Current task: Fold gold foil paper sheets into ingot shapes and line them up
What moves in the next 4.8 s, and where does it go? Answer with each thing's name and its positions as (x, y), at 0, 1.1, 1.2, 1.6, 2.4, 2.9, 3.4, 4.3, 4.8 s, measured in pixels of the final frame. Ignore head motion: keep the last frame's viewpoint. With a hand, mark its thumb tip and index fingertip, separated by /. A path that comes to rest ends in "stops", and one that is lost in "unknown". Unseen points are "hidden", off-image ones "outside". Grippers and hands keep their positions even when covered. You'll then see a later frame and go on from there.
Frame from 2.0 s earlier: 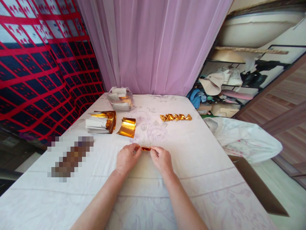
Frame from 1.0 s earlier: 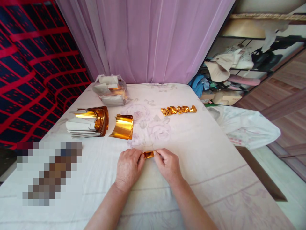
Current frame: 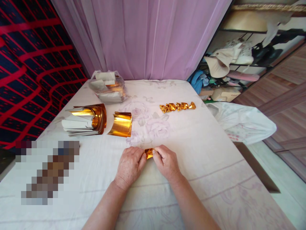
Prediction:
folded gold foil ingot: (149, 153) (149, 154) (149, 154) (148, 153) (146, 152) (151, 125) (157, 110) stops
left hand: (145, 154)/(145, 157) (143, 154)/(145, 157) (143, 153)/(144, 156) (141, 150)/(141, 155) (139, 148)/(140, 150) (136, 145)/(138, 142) (136, 144)/(138, 143) (122, 142)/(129, 152) (119, 141)/(128, 151)
right hand: (155, 150)/(154, 157) (156, 150)/(154, 156) (156, 150)/(154, 157) (155, 151)/(156, 160) (151, 156)/(148, 153) (156, 133)/(153, 131) (159, 115)/(158, 116) (140, 126)/(138, 126) (128, 119)/(131, 122)

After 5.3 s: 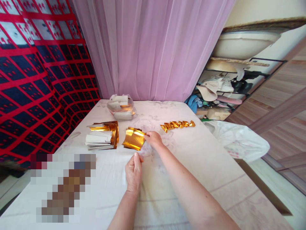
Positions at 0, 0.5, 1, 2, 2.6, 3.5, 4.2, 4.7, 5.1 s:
gold foil paper sheet: (135, 138) (155, 158) (161, 165) (167, 171) (169, 175) (166, 175) (166, 174) (167, 171) (166, 171)
left hand: (136, 153)/(142, 164) (137, 153)/(141, 164) (151, 159)/(149, 154) (141, 156)/(147, 152) (160, 166)/(165, 169) (160, 173)/(162, 167) (158, 168)/(159, 163) (158, 165)/(157, 166) (157, 164)/(156, 167)
right hand: (145, 136)/(143, 138) (166, 153)/(164, 155) (170, 156)/(168, 157) (181, 174)/(174, 176) (175, 170)/(174, 175) (172, 170)/(170, 167) (170, 167)/(170, 170) (172, 165)/(171, 167) (171, 165)/(171, 166)

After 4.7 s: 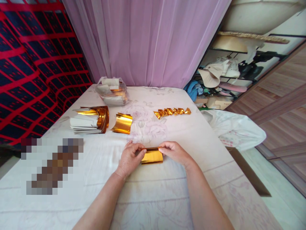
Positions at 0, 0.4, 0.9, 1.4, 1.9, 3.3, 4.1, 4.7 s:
left hand: (145, 150)/(144, 151) (144, 150)/(144, 152) (144, 150)/(144, 152) (144, 150)/(144, 152) (143, 151)/(144, 147) (145, 155)/(145, 152) stops
right hand: (158, 150)/(159, 152) (158, 150)/(158, 151) (158, 148)/(159, 152) (158, 148)/(159, 152) (158, 148)/(157, 151) (157, 149)/(155, 149) (155, 159)/(155, 150) (159, 163)/(153, 151)

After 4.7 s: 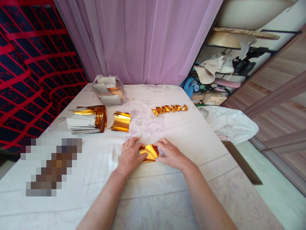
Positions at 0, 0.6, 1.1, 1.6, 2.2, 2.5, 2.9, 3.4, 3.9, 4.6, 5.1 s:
left hand: (144, 154)/(144, 148) (145, 153)/(144, 148) (144, 153)/(144, 147) (145, 152)/(144, 147) (147, 160)/(144, 147) (146, 160)/(142, 144) (141, 161)/(138, 142) (139, 161)/(137, 141) (139, 160)/(134, 139) (149, 168)/(151, 159) (149, 161)/(149, 160)
right hand: (159, 158)/(152, 148) (166, 152)/(156, 146) (154, 176)/(150, 158) (152, 178)/(148, 160) (151, 179)/(149, 160) (151, 178)/(149, 160) (151, 177)/(149, 160) (152, 177)/(149, 160) (155, 175)/(152, 161) (156, 174)/(153, 162) (159, 171)/(155, 162)

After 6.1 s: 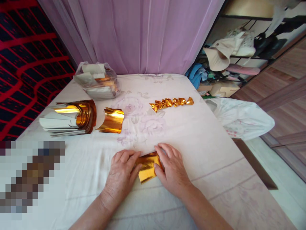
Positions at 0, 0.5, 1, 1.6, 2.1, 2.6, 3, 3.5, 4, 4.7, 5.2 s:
gold foil paper sheet: (149, 167) (149, 172) (151, 171) (151, 172) (151, 173) (150, 172) (149, 172) (149, 171) stops
left hand: (139, 163)/(141, 154) (139, 165)/(144, 163) (139, 162)/(140, 164) (140, 163)/(140, 165) (140, 163)/(140, 167) (139, 162)/(140, 162) (139, 162)/(140, 161) (138, 162)/(138, 165) (138, 162)/(139, 159) (138, 163)/(144, 160) (139, 162)/(144, 160)
right hand: (158, 162)/(153, 148) (157, 162)/(154, 152) (161, 161)/(158, 161) (161, 161)/(159, 163) (161, 160)/(159, 163) (157, 158)/(157, 161) (157, 158)/(157, 162) (157, 158)/(157, 161) (157, 157)/(157, 161) (155, 171)/(147, 172) (146, 186)/(139, 184)

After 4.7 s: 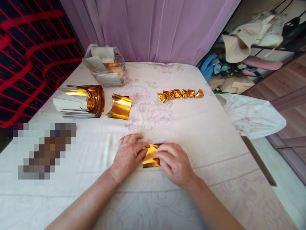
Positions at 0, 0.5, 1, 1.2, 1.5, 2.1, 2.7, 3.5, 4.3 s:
left hand: (143, 148)/(149, 147) (144, 148)/(149, 147) (145, 148)/(149, 146) (145, 148)/(149, 146) (145, 148)/(149, 146) (145, 148)/(148, 146) (145, 164)/(148, 147) stops
right hand: (160, 156)/(152, 156) (150, 168)/(144, 167) (149, 170)/(143, 167) (149, 172)/(142, 168) (154, 177)/(144, 171) (153, 175)/(144, 169) (154, 173)/(148, 160) (160, 181)/(165, 164) (149, 182)/(153, 167)

